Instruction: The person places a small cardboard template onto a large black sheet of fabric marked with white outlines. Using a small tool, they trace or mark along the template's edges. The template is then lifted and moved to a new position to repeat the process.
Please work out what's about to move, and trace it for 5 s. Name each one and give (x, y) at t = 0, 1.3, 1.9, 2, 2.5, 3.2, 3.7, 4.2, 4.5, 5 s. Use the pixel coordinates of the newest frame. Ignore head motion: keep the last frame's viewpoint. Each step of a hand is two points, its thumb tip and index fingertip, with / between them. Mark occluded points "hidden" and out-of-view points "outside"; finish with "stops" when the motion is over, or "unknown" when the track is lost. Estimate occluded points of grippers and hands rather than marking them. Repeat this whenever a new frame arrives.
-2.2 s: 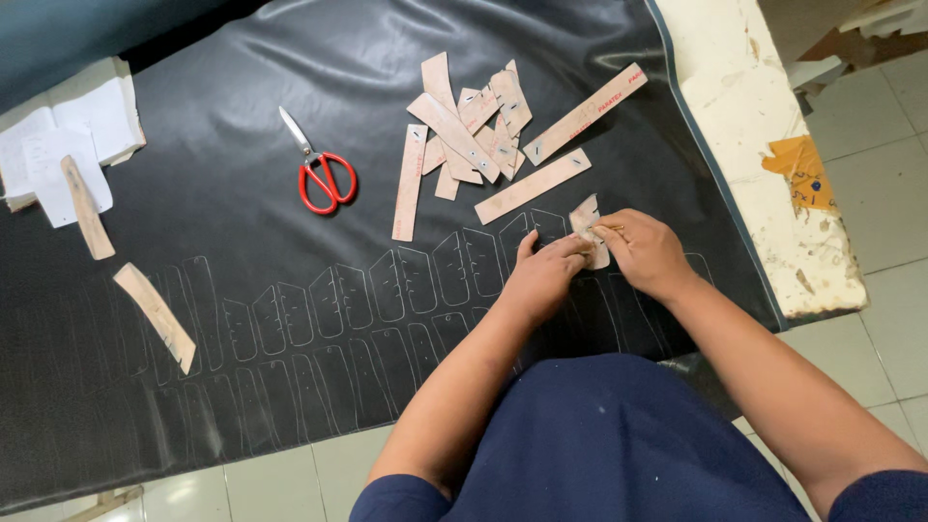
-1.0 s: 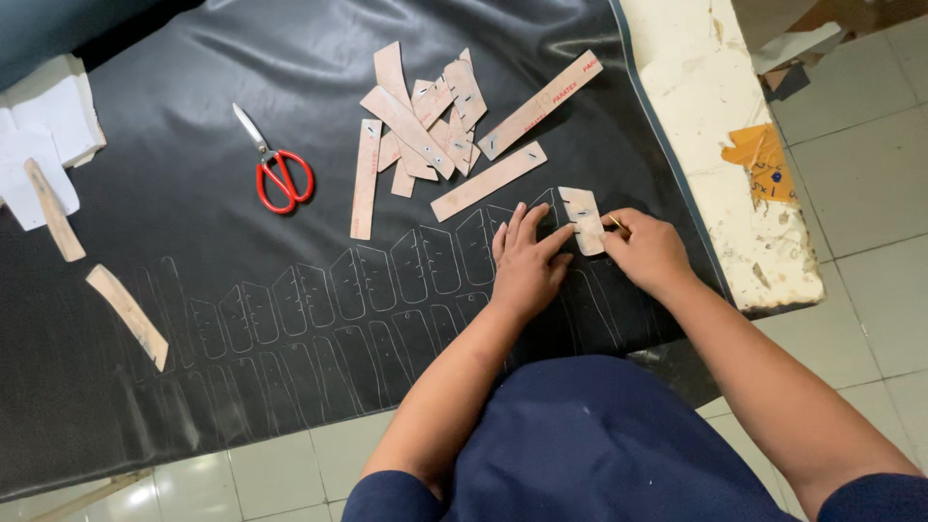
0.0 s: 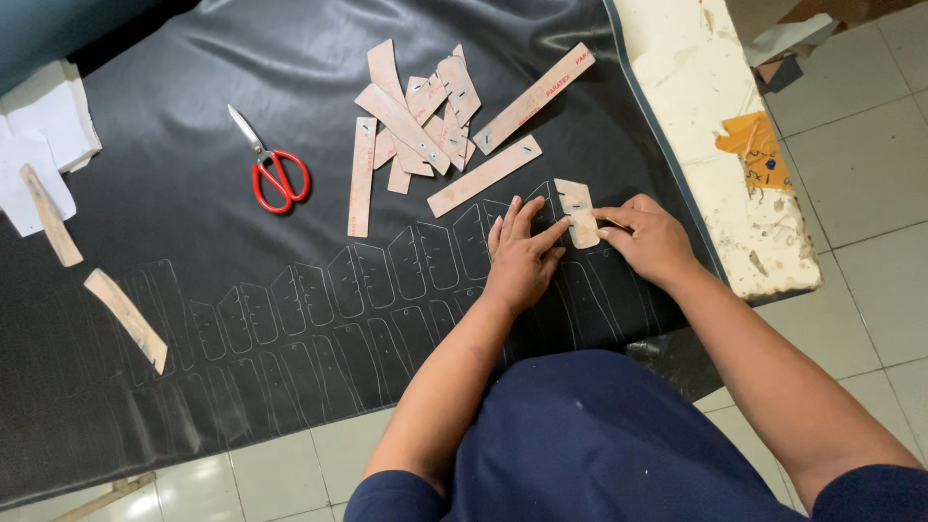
thin gold marking pen: (619, 226) (611, 231) (580, 214) (578, 215) (578, 208) (577, 182) (572, 165) (609, 178) (622, 228) (599, 247)
left hand: (560, 255)/(568, 222) (566, 275)/(584, 237) (589, 273)/(580, 228) (588, 276)/(583, 231) (579, 273)/(592, 233) (581, 266)/(591, 243) (572, 260)/(588, 239) (564, 252)/(584, 234) (554, 254)/(587, 237) (550, 255)/(586, 233)
right hand: (602, 234)/(595, 215) (605, 239)/(595, 218) (574, 220)/(577, 218) (571, 224)/(575, 221) (571, 212)/(575, 211) (570, 187)/(571, 186) (564, 169)/(565, 168) (599, 181)/(600, 180) (613, 232)/(613, 228) (588, 252)/(588, 243)

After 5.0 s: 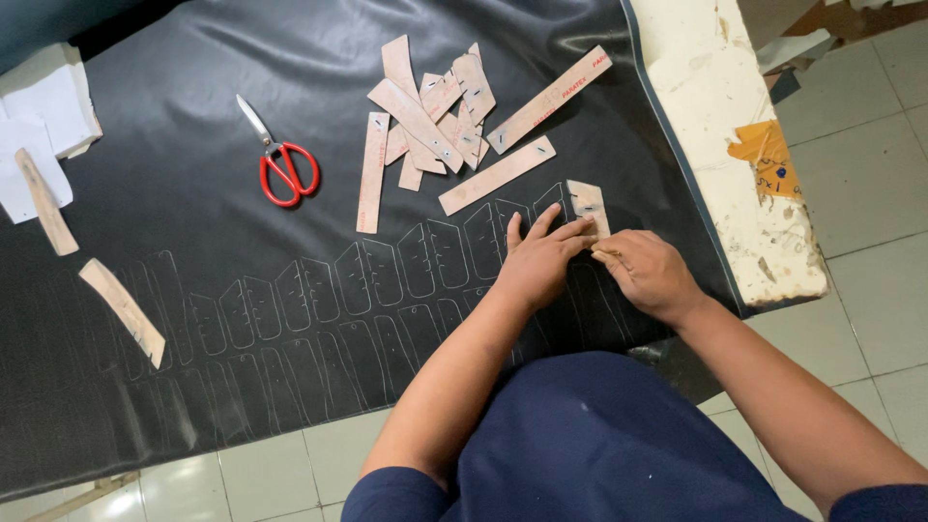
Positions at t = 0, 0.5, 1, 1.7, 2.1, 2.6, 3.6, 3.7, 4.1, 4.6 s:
small notched cardboard template: (589, 212) (590, 213) (589, 214) (612, 202) (620, 207) (618, 211) (626, 203) stops
thin gold marking pen: (609, 252) (626, 208) (620, 210) (629, 228) hidden hidden hidden hidden hidden hidden
left hand: (558, 259)/(594, 238) (555, 259)/(594, 243) (565, 258)/(588, 244) (595, 226)/(589, 208) (604, 232)/(600, 212) (604, 236)/(605, 218) (586, 266)/(616, 221) stops
right hand: (598, 257)/(598, 248) (621, 208)/(618, 205) (611, 206)/(609, 206) (613, 232)/(620, 221) (617, 244)/(640, 211) (616, 234)/(641, 208) (643, 230)/(642, 203) stops

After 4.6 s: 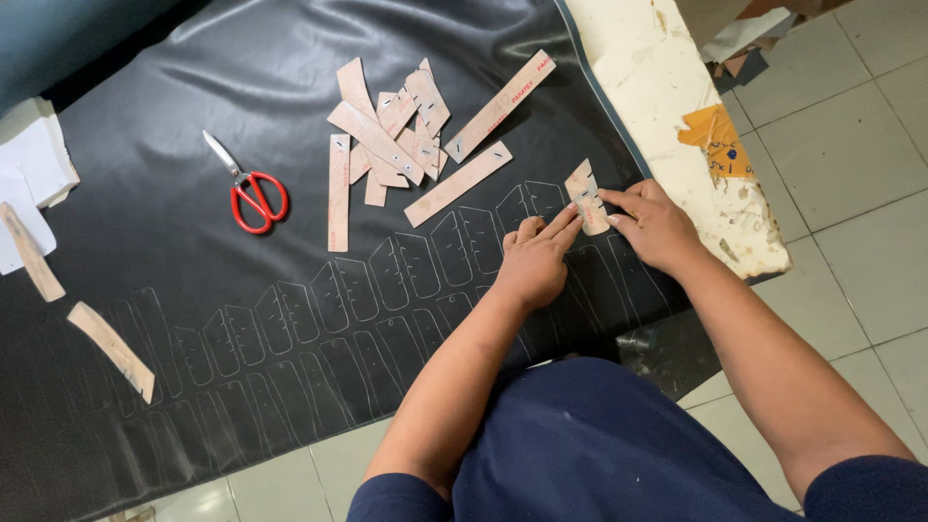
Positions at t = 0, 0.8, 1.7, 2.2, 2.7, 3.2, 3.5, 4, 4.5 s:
thin gold marking pen: hidden hidden hidden hidden hidden hidden (650, 155) (615, 192) (614, 194)
right hand: (613, 222)/(603, 194) (615, 221)/(603, 194) (611, 222)/(601, 195) (611, 221)/(599, 193) (624, 176)/(650, 156) (640, 161)/(652, 163) (632, 164)/(645, 155) (598, 202)/(595, 178) (596, 205)/(595, 178)

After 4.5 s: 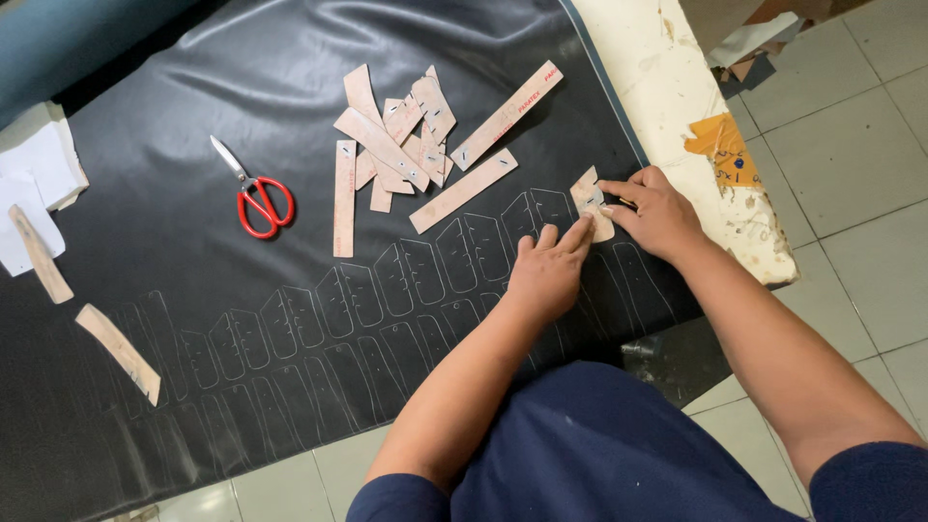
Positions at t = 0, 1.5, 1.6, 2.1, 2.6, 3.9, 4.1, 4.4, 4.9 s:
thin gold marking pen: (624, 203) hidden hidden (582, 206) (584, 172) (620, 182) (623, 189) (627, 201) (638, 221)
left hand: (566, 270)/(587, 224) (579, 275)/(598, 237) (589, 271)/(600, 240) (593, 270)/(589, 217) (597, 267)/(597, 248) (586, 270)/(597, 243) (586, 267)/(598, 240) (576, 256)/(599, 234) (566, 251)/(599, 215)
right hand: (606, 214)/(604, 188) (605, 197)/(602, 181) (605, 189)/(601, 182) (578, 214)/(582, 206) (575, 178)/(577, 176) (609, 185)/(611, 183) (612, 190)/(612, 187) (619, 204)/(619, 200) (627, 226)/(628, 220)

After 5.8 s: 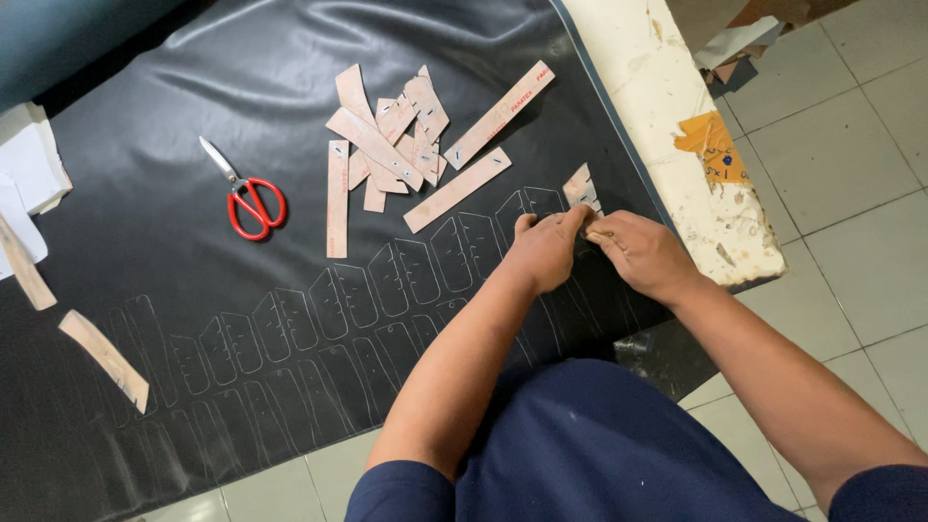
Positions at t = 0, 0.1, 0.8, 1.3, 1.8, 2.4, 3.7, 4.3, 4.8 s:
thin gold marking pen: (602, 233) (601, 233) (613, 193) (604, 199) (594, 223) hidden hidden hidden hidden
left hand: (560, 246)/(587, 212) (559, 245)/(586, 211) (564, 251)/(592, 227) (563, 253)/(591, 225) (477, 307)/(485, 271) (268, 380)/(255, 360) (234, 372)/(225, 357) (211, 380)/(203, 372) (216, 377)/(201, 359)
right hand: (595, 239)/(593, 230) (593, 238)/(591, 230) (612, 192)/(609, 187) (599, 197)/(596, 194) (586, 231)/(586, 212) (518, 252)/(531, 217) (343, 322)/(341, 289) (274, 357)/(252, 320) (262, 358)/(240, 317)

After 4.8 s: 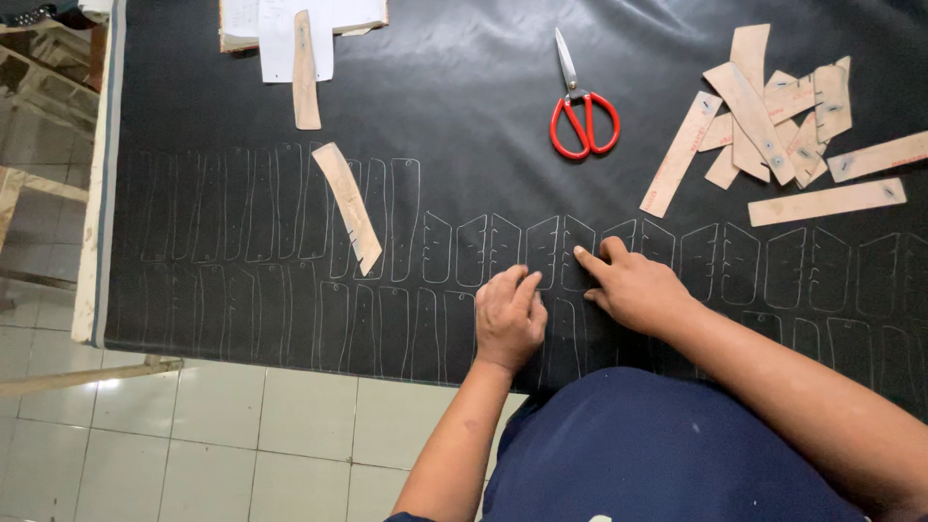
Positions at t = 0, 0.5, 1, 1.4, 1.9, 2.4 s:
small notched cardboard template: outside outside outside outside outside (822, 268)
thin gold marking pen: hidden hidden outside outside outside (866, 275)
left hand: (537, 296)/(536, 273) (543, 285)/(533, 253) (545, 281)/(536, 251) (533, 281)/(525, 249) (510, 267)/(482, 235) (506, 266)/(479, 234)
right hand: (588, 298)/(578, 250) (603, 290)/(594, 245) (897, 273)/outside outside (925, 284)/outside (841, 273)/(849, 277)

